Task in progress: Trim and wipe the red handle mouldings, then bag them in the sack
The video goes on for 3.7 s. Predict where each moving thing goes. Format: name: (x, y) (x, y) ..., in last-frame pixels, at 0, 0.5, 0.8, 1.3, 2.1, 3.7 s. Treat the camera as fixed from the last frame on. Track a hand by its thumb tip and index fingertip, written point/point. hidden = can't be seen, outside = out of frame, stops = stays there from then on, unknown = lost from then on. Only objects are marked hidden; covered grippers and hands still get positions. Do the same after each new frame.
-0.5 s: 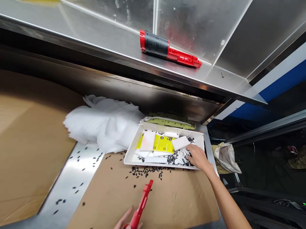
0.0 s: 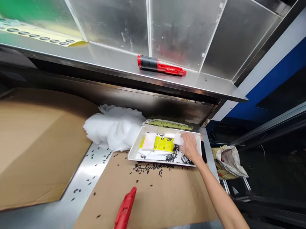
red and black handle moulding: hidden hidden (195, 202) (200, 199) (192, 195) (198, 191)
white sponge block: (179, 139) (202, 194) (206, 185) (191, 210) (202, 188) (184, 204)
right hand: (180, 144)/(181, 137) (214, 204)/(210, 187) (211, 194)/(210, 181) (205, 201)/(204, 186) (207, 194)/(206, 180) (201, 196)/(200, 182)

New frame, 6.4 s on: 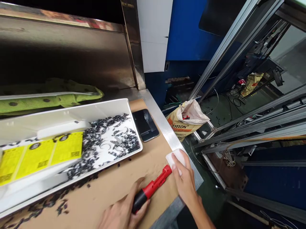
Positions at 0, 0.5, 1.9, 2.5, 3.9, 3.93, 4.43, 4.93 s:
red and black handle moulding: hidden (143, 194) (143, 193) (144, 194) (141, 189) (141, 190) (132, 194) (140, 188)
white sponge block: (175, 160) (174, 178) (169, 166) (168, 170) (172, 161) (171, 165) (145, 186) (171, 165)
right hand: (172, 176)/(168, 163) (173, 184)/(167, 169) (171, 181)/(161, 171) (171, 181)/(160, 173) (166, 180)/(164, 164) (164, 182)/(162, 165) (152, 194)/(148, 173) (163, 183)/(164, 165)

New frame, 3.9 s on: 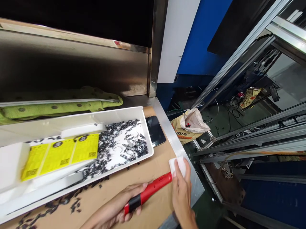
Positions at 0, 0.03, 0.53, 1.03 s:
red and black handle moulding: (148, 192) (148, 193) (142, 196) (148, 191)
white sponge block: (177, 167) (176, 171) (152, 189) (176, 171)
left hand: (151, 183)/(150, 187) (151, 183)/(150, 188) (151, 177)/(148, 193) (149, 180)/(142, 198)
right hand: (171, 185)/(169, 169) (169, 187)/(168, 170) (158, 197)/(156, 177) (169, 188)/(169, 171)

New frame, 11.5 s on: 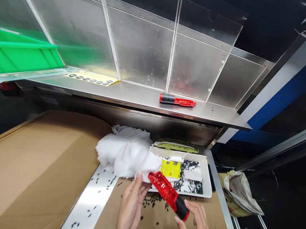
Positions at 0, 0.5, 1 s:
white foam sleeve: (148, 165) (150, 170) (156, 178)
left hand: (149, 173)/(150, 173) (154, 180)/(152, 173) (171, 208)/(169, 194)

